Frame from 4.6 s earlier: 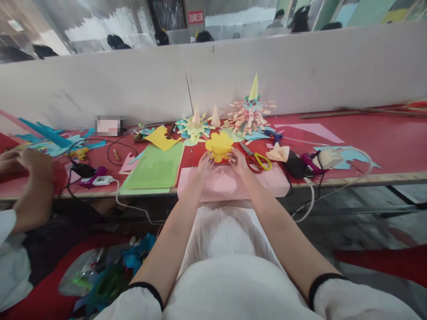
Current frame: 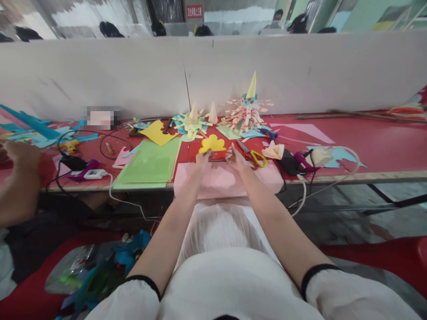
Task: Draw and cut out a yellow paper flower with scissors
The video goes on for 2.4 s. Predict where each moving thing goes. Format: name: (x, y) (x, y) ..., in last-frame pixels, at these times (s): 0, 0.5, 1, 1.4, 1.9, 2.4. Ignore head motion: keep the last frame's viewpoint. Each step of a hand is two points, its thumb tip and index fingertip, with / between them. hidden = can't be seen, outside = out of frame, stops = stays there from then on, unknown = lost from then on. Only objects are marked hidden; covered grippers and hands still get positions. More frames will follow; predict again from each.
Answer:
right hand: (231, 142)/(233, 149) (232, 142)/(233, 148) (232, 141)/(234, 150) (238, 143)/(236, 155) (238, 144)/(236, 157) unknown

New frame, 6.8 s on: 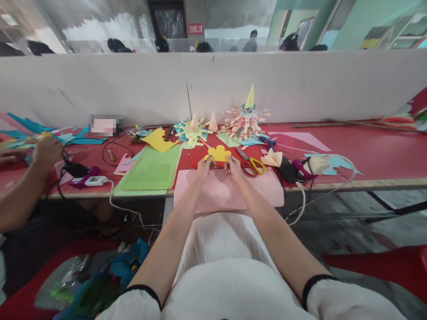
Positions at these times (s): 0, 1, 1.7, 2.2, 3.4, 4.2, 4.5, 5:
left hand: (211, 154)/(213, 159) (211, 163)/(214, 154) (215, 158)/(215, 160) (215, 159)/(215, 161) (225, 169)/(223, 161) (223, 176)/(222, 165) (223, 175)/(223, 165) (221, 173)/(221, 164)
right hand: (227, 152)/(228, 161) (227, 156)/(228, 156) (225, 157)/(225, 155) (224, 157)/(224, 156) (221, 135)/(218, 134) (211, 113)/(212, 113) (212, 114)/(212, 117) (214, 111)/(215, 112)

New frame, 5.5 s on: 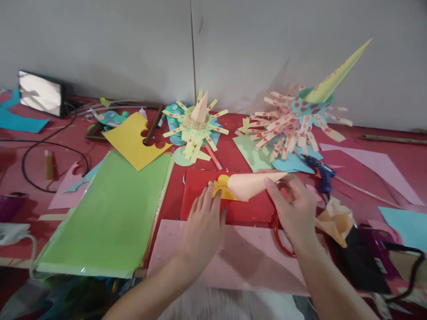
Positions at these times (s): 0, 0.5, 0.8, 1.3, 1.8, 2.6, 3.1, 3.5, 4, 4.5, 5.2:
peach paper cone: (250, 185) (235, 197) (234, 197) (229, 196) stops
left hand: (220, 207)/(221, 191) (204, 198)/(212, 186) (208, 199)/(216, 188) (205, 198)/(216, 188) (210, 199)/(218, 189) (211, 200)/(220, 190) (210, 201)/(220, 188) (210, 201)/(221, 188) (205, 198)/(213, 182) (204, 198)/(213, 184) (203, 200)/(213, 185)
right hand: (268, 181)/(264, 176) (247, 202)/(242, 192) (242, 205)/(240, 192) (260, 192)/(255, 186) (241, 205)/(238, 196) (242, 207)/(239, 194) (240, 206)/(240, 193) (239, 207)/(240, 193) (243, 200)/(247, 194) (261, 192)/(259, 196) (259, 192)/(257, 196)

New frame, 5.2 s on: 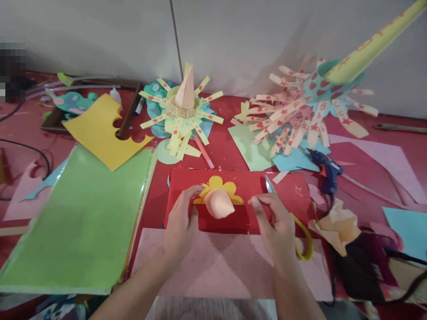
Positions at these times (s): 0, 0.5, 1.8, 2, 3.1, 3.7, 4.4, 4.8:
pink marker pen: (204, 152) (204, 152) (200, 149) (202, 152) (223, 156) (221, 163) (220, 170) (237, 153)
left hand: (190, 208)/(201, 191) (190, 208)/(201, 191) (189, 209)/(202, 191) (189, 209)/(202, 191) (190, 207)/(210, 193) (189, 209)/(206, 193) (191, 200)/(196, 190) (187, 194)/(188, 177)
right hand: (255, 202)/(252, 206) (254, 202)/(252, 207) (198, 158)/(199, 145) (207, 160)/(190, 145) (230, 151)/(219, 158) (218, 166)/(211, 166) (209, 169)/(217, 174) (236, 151)/(230, 163)

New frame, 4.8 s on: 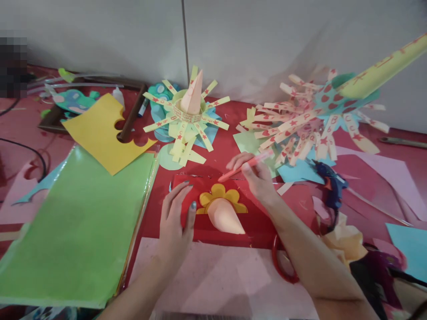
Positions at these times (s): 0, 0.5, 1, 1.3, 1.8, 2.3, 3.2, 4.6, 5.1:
yellow paper flower: (220, 195) (220, 195) (220, 195) (220, 195) (220, 195) (222, 193) (206, 201) stops
pink marker pen: (246, 165) (231, 204) outside (269, 150) (255, 172) (242, 178) (222, 191) stops
left hand: (190, 204)/(192, 187) (229, 234)/(217, 227) (34, 238)/(79, 224) (195, 199)/(194, 203) (194, 188)/(200, 190) (196, 193)/(203, 195) (198, 192)/(202, 196) stops
right hand: (245, 164)/(237, 174) (237, 205)/(254, 217) (396, 152)/(357, 153) (275, 160)/(251, 149) (244, 162)/(238, 164) (231, 170)/(229, 177) (210, 196)/(216, 200) (208, 204)/(213, 204) (209, 198)/(216, 202)

